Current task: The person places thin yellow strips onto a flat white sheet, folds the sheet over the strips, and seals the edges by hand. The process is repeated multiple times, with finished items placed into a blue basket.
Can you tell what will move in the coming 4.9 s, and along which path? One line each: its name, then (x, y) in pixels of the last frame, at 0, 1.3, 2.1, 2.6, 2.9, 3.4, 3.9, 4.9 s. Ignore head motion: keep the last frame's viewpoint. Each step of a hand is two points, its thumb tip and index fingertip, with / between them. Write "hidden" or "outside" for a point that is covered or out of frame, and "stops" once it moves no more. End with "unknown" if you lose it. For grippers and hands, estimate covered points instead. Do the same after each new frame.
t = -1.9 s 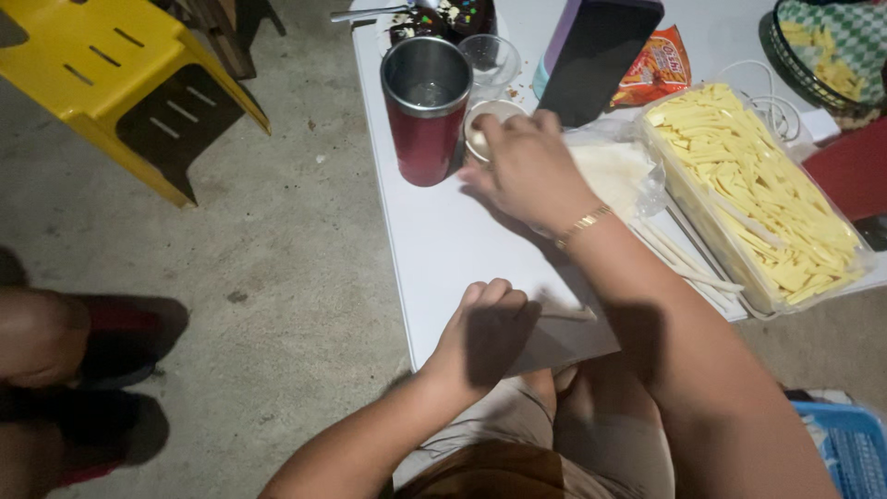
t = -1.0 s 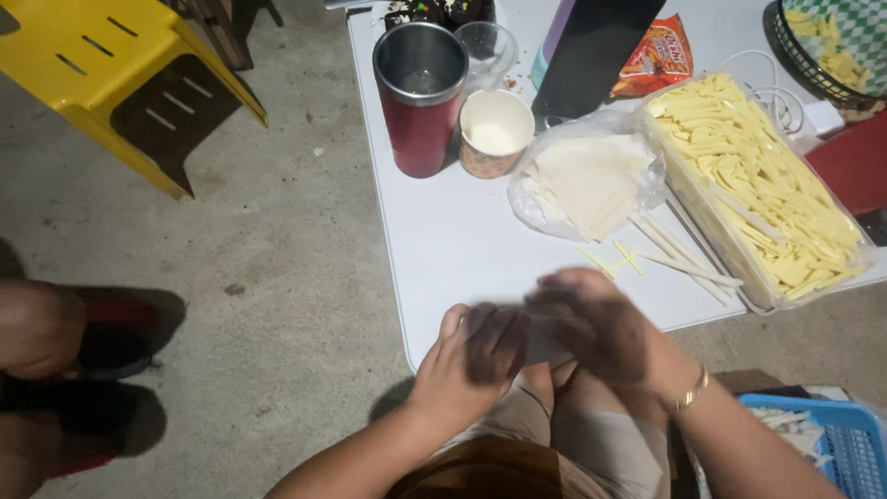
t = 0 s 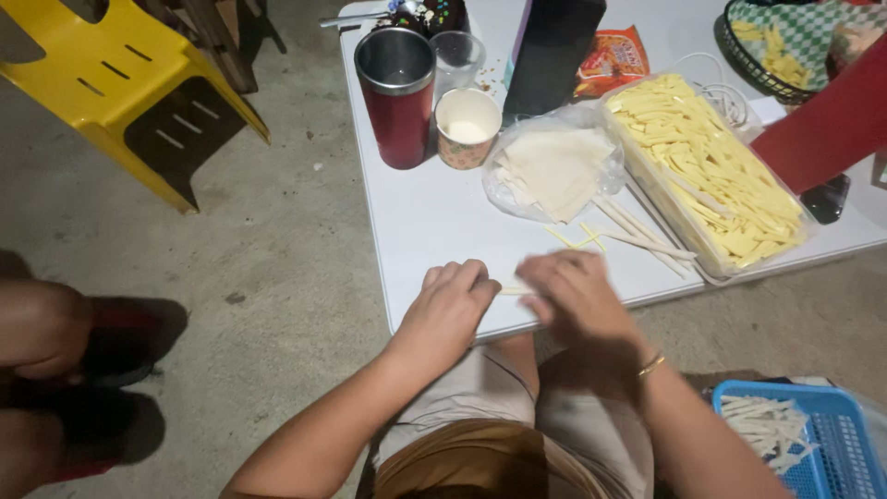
thin rolled white wrapper stick: (510, 290) (501, 278) (521, 310) (573, 266) (647, 245) hidden hidden hidden
left hand: (476, 309)/(495, 289) (476, 296)/(489, 269) (484, 343)/(506, 289) (551, 240)/(560, 193) (568, 202)/(561, 194) (569, 177)/(565, 178) (562, 179)/(560, 178) (556, 178)/(572, 127)
right hand: (525, 304)/(519, 272) (521, 299)/(513, 277) (531, 315)/(533, 300) (599, 283)/(605, 275) (667, 240)/(683, 223) (596, 214)/(600, 200) (586, 187)/(584, 178) (580, 185)/(583, 172)

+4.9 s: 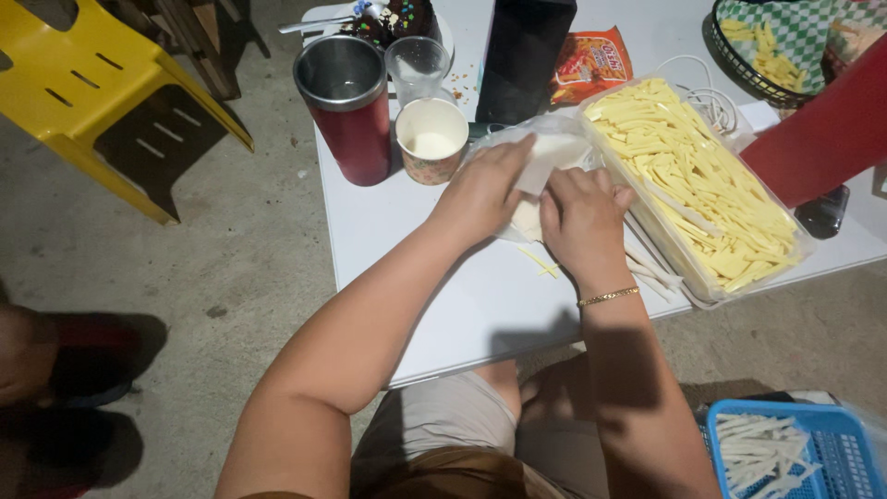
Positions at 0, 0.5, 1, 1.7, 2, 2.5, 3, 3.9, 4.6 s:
white spring roll wrapper sheet: (538, 164) (530, 153) (469, 161) (452, 326) (435, 323) (444, 320) (442, 318) (436, 316) (440, 311)
thin yellow cheese strip: (538, 261) (538, 261) (538, 261) (520, 264) (444, 335) hidden hidden hidden hidden
left hand: (517, 191)/(531, 137) (496, 153)/(520, 127) (440, 140)/(449, 115) (434, 380)/(444, 361) (430, 381)/(437, 364) (428, 353)/(435, 339) (419, 328)/(425, 298) (421, 336)/(423, 330) (419, 353)/(432, 332)
right hand: (542, 198)/(545, 184) (540, 199)/(534, 179) (548, 190)/(552, 174) (512, 279)/(512, 277) (452, 348)/(448, 338) (454, 365)/(458, 342) (450, 346)/(448, 338) (453, 332)/(451, 327) (457, 342)/(445, 331)

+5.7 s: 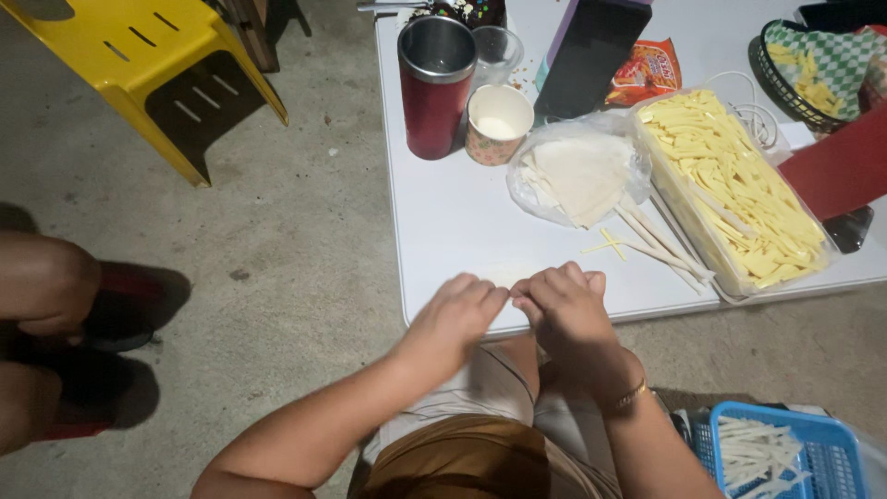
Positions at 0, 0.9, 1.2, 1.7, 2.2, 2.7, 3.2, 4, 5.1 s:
white spring roll wrapper sheet: (507, 281) (507, 274) (509, 272) (526, 285) (529, 280) (522, 281) (521, 286) (517, 281) (521, 268)
left hand: (467, 321)/(498, 300) (478, 299)/(498, 276) (484, 300)/(501, 280) (491, 303)/(508, 283) (498, 322)/(514, 271) (508, 309)/(509, 278) (507, 318)/(514, 280) (491, 292)/(508, 276) (492, 283)/(511, 249)
right hand: (515, 302)/(516, 298) (519, 290)/(512, 281) (518, 291)/(519, 287) (476, 143)/(491, 129) (491, 157)/(497, 139) (535, 308)/(514, 285) (540, 313)/(524, 285) (526, 289)/(528, 281) (540, 289)/(533, 260)

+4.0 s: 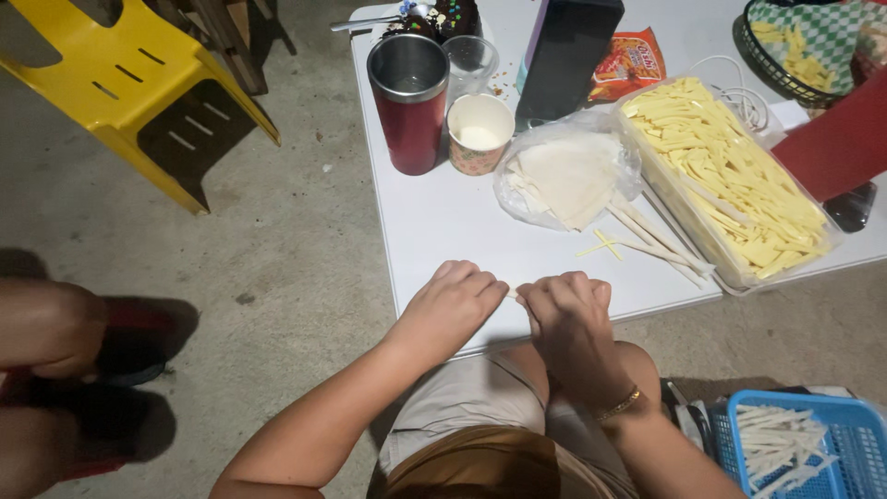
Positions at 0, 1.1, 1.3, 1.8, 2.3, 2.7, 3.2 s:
white spring roll wrapper sheet: (511, 292) (514, 278) (514, 274) (532, 319) (563, 284) (570, 301) (652, 240)
left hand: (486, 305)/(501, 288) (486, 297)/(502, 260) (494, 293)/(503, 253) (523, 380)/(523, 313) (573, 363)/(554, 232) (570, 377)/(563, 270) (596, 197)/(597, 174)
right hand: (521, 300)/(523, 291) (536, 298)/(525, 269) (532, 294)/(524, 262) (547, 333)/(543, 318) (560, 301)/(565, 273) (574, 310)/(575, 287) (669, 261)/(683, 249)

